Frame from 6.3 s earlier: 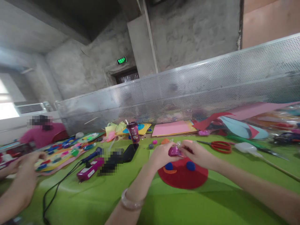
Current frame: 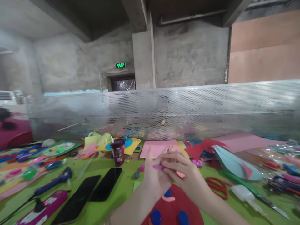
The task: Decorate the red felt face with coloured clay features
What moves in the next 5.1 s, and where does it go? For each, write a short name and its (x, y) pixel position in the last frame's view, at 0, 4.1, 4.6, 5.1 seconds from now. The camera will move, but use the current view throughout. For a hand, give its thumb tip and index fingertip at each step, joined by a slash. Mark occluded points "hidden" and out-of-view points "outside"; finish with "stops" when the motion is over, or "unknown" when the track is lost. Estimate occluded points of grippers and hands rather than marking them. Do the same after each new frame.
purple clay strip: (158, 167) outside outside (175, 224)
right hand: (166, 166)/(159, 165) outside (199, 223)/(192, 220) (200, 202)/(193, 205)

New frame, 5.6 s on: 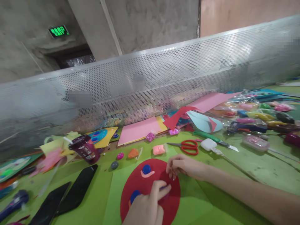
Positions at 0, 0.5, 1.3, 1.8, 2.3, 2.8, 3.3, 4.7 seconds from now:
purple clay strip: (165, 196) (159, 193) (161, 195) (158, 194) (157, 191) (160, 193) stops
right hand: (175, 167)/(167, 173) (179, 202)/(169, 200) (176, 210)/(173, 211) (169, 209)/(161, 207) (165, 202)/(162, 206) (166, 179)/(159, 178) (168, 172)/(159, 168) (158, 174)/(150, 174)

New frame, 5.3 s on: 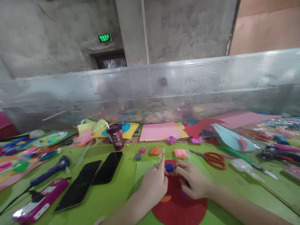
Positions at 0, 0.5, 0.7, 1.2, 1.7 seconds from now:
left hand: (163, 176)/(164, 155) (161, 171)/(160, 150) (161, 172)/(160, 150) (162, 175)/(162, 152) (161, 169)/(157, 147)

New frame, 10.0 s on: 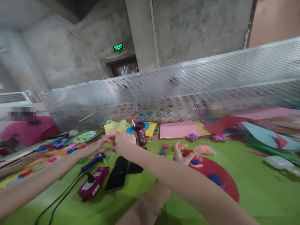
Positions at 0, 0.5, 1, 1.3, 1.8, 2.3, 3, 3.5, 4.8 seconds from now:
red-handled scissors: (112, 139) (102, 139) (98, 149) (95, 156) (88, 172) stops
red clay in plastic wrapper: hidden hidden (182, 147) (186, 149) (190, 155) (189, 156) (193, 155) (192, 153) (192, 157)
right hand: (113, 145)/(118, 140) (102, 149)/(100, 142) (185, 146)/(185, 150) (198, 148)/(203, 157) (200, 155)/(196, 155) (201, 156)/(191, 152) (198, 156)/(198, 160) (198, 158)/(195, 157) (202, 153)/(206, 160)

